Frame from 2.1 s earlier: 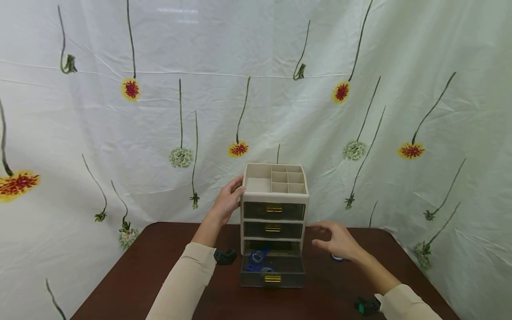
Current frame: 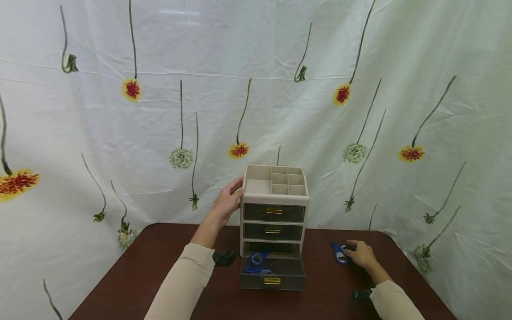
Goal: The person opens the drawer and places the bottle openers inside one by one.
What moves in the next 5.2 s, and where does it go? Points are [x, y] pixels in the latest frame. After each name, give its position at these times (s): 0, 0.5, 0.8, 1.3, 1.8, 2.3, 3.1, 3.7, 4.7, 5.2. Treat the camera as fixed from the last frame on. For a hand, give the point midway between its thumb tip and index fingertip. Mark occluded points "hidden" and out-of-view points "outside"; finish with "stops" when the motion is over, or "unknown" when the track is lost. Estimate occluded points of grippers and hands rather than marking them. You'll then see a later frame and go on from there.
blue bottle opener: [346, 249] [346, 249] [346, 249] [349, 251] [352, 252] [344, 243] [318, 246] [283, 252] [281, 255] [281, 255]
right hand: [335, 245] [334, 245] [335, 247] [337, 250] [340, 251] [331, 243] [302, 246] [268, 253] [272, 248] [290, 243]

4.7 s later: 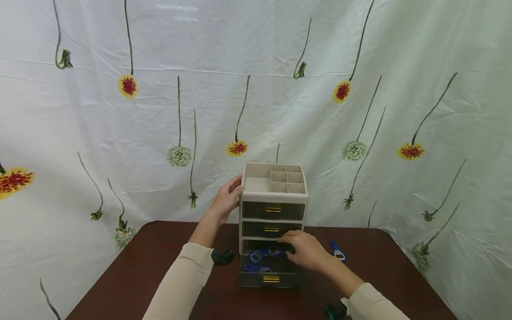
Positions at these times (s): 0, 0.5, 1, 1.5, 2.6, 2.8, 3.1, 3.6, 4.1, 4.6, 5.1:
blue bottle opener: [338, 252] [338, 252] [338, 252] [338, 252] [336, 249] [338, 246] [335, 243] [325, 246] [301, 251] [282, 253] [281, 265]
right hand: [271, 247] [289, 242] [308, 237] [322, 242] [327, 250] [328, 248] [324, 245] [313, 247] [290, 252] [271, 255] [270, 253]

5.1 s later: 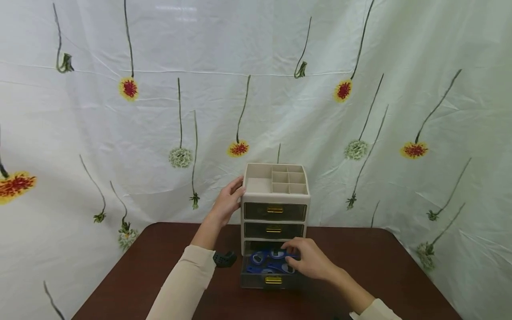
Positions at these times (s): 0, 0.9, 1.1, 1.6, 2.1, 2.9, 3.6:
smoky translucent drawer with gold handle: [274, 273] [274, 273] [274, 272] [273, 267] [273, 261] [273, 255] [272, 250]
right hand: [272, 254] [262, 282] [264, 281] [262, 273] [264, 264] [262, 257] [262, 251]

